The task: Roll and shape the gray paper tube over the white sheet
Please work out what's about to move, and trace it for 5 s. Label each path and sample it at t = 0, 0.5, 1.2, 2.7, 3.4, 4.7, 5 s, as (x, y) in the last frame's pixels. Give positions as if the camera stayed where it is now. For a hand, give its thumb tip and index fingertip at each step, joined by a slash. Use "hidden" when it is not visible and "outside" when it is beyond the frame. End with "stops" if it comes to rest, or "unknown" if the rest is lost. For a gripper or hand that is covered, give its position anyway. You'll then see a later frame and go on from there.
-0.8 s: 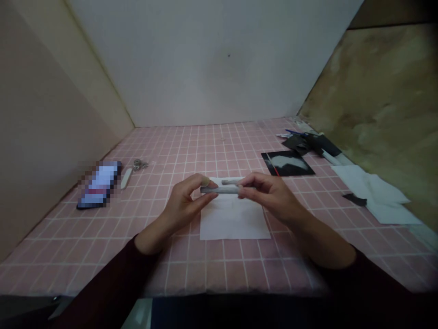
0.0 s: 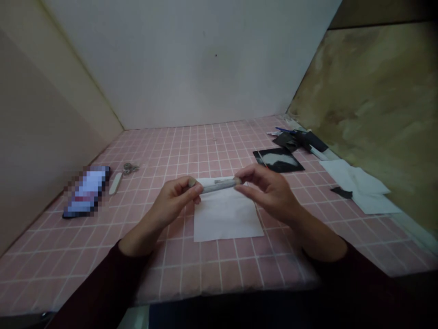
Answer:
long gray paper tube: (215, 186) (220, 196) (214, 187) (223, 192) stops
small pale ring: (237, 182) (224, 196) (236, 183) (229, 191) (224, 197) (226, 196) (228, 194)
left hand: (206, 188)/(200, 199) (212, 199)/(211, 196) (202, 185)/(197, 198) (209, 196)/(208, 193) (209, 194)/(207, 198) (210, 198)/(209, 195) (212, 199)/(212, 196)
right hand: (234, 191)/(234, 183) (225, 198)/(228, 195) (237, 187)/(238, 179) (229, 195)/(230, 191) (229, 200)/(227, 193) stops

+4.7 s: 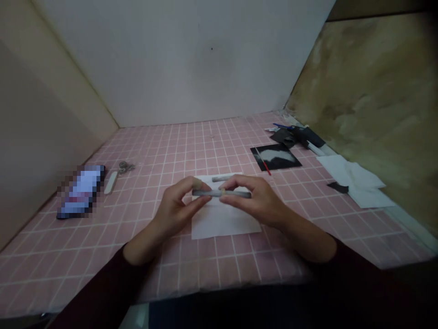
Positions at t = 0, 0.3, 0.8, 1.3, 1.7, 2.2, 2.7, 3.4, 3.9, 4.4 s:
long gray paper tube: (221, 194) (221, 192) (218, 190) (217, 189) (212, 185) (219, 192) (212, 185) (213, 185) (220, 192) (216, 186)
small pale ring: (222, 194) (225, 192) (227, 189) (228, 186) (233, 183) (224, 191) (235, 180) (238, 179) (226, 192) (232, 186)
left hand: (206, 196)/(205, 193) (208, 197)/(209, 194) (204, 188)/(200, 199) (208, 198)/(207, 191) (204, 192)/(201, 194) (206, 193)/(201, 201) (202, 188)/(195, 204) (202, 187)/(194, 205) (209, 196)/(206, 197) (206, 195)/(204, 191)
right hand: (226, 194)/(227, 191) (224, 194)/(225, 192) (226, 196)/(227, 189) (228, 191)/(229, 184) (228, 192)/(229, 184) (226, 196)/(226, 189) (229, 192)/(229, 183) (231, 189)/(232, 180) (226, 197)/(227, 191) (228, 192)/(230, 189)

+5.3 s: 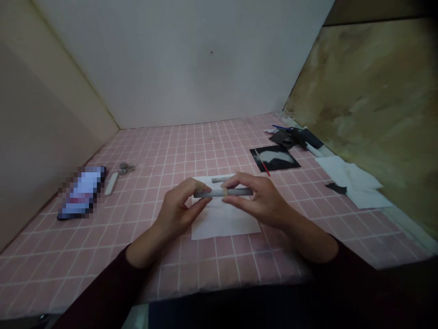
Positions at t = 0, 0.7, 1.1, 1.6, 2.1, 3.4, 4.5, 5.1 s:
long gray paper tube: (222, 193) (219, 191) (219, 192) (220, 193) (213, 185) (220, 203) stops
small pale ring: (224, 192) (227, 188) (227, 190) (225, 192) (243, 174) (225, 194) (216, 198) (220, 205)
left hand: (207, 196)/(206, 193) (208, 193)/(201, 207) (209, 198)/(208, 202) (208, 199)/(206, 198) (202, 194)/(198, 194) (234, 246)/(217, 241) (236, 257)/(233, 249) (238, 266)/(237, 255)
right hand: (227, 195)/(228, 190) (227, 194)/(227, 186) (225, 197)/(227, 190) (226, 197)/(228, 193) (236, 184)/(239, 180) (225, 201)/(224, 191) (226, 203)/(217, 188) (222, 213)/(212, 202)

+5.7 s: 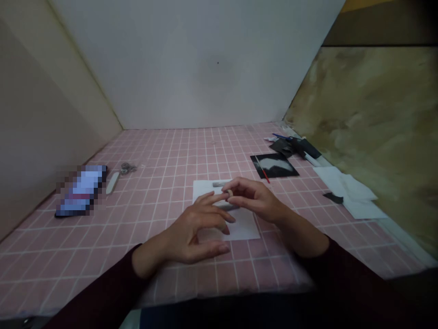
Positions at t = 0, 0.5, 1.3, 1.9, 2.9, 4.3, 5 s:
long gray paper tube: (222, 206) (217, 208) (217, 199) (212, 182) (213, 189) (218, 194) (224, 201)
small pale ring: (229, 195) (244, 179) (240, 176) (237, 177) (233, 187) (228, 193) (228, 201)
left hand: (230, 251)/(231, 241) (212, 210)/(209, 203) (204, 202)/(202, 205) (198, 187)/(195, 188) (200, 190)/(189, 202) (207, 194)/(200, 201) (212, 206)/(215, 203)
right hand: (228, 202)/(223, 193) (248, 175)/(234, 176) (242, 174)/(235, 174) (239, 180)/(235, 174) (235, 191)/(227, 185) (228, 200)/(229, 195) (226, 207)/(229, 201)

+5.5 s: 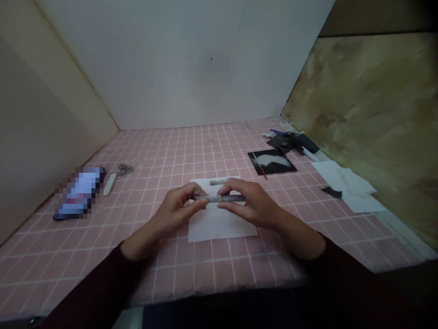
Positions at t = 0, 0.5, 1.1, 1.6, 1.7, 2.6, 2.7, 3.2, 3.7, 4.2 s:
long gray paper tube: (219, 198) (210, 192) (217, 197) (209, 186) (209, 186) (205, 190) (207, 191) (211, 189) (216, 199) (211, 190)
small pale ring: (220, 198) (230, 192) (220, 198) (234, 183) (234, 183) (229, 184) (228, 185) (227, 188) (219, 200) (229, 189)
left hand: (207, 201)/(204, 203) (202, 195)/(198, 199) (203, 195)/(198, 202) (196, 189)/(189, 196) (196, 190)/(189, 197) (195, 191)/(187, 198) (197, 192)/(189, 199) (200, 196)/(201, 194) (204, 202)/(206, 201) (202, 194)/(198, 199)
right hand: (219, 205)/(222, 200) (226, 197)/(230, 193) (223, 202)/(226, 199) (232, 186)/(228, 179) (232, 187)/(228, 178) (231, 190)/(227, 182) (229, 192)/(227, 184) (223, 192)/(225, 191) (221, 202)/(223, 199) (220, 198)/(223, 194)

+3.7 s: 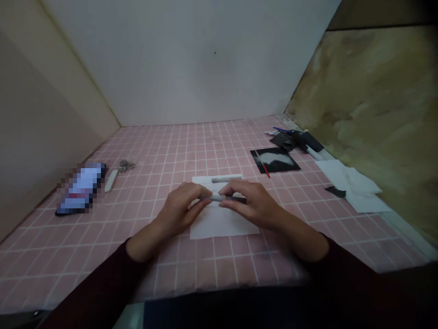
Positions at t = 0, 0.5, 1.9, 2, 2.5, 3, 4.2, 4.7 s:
long gray paper tube: (219, 197) (214, 188) (220, 196) (221, 204) (221, 201) (220, 199) (223, 200) (224, 204)
small pale ring: (222, 198) (232, 187) (230, 197) (219, 204) (219, 202) (218, 199) (230, 199) (223, 204)
left hand: (207, 200)/(209, 199) (206, 192)/(201, 196) (210, 204)/(213, 203) (212, 208)/(215, 206) (215, 200)/(209, 204) (213, 196)/(206, 201) (212, 204)/(215, 203) (214, 208)/(217, 208)
right hand: (224, 200)/(226, 197) (224, 197)/(226, 192) (224, 206)/(224, 200) (222, 209)/(222, 204) (220, 208)/(221, 203) (217, 208)/(219, 194) (228, 204)/(228, 200) (225, 209)/(224, 204)

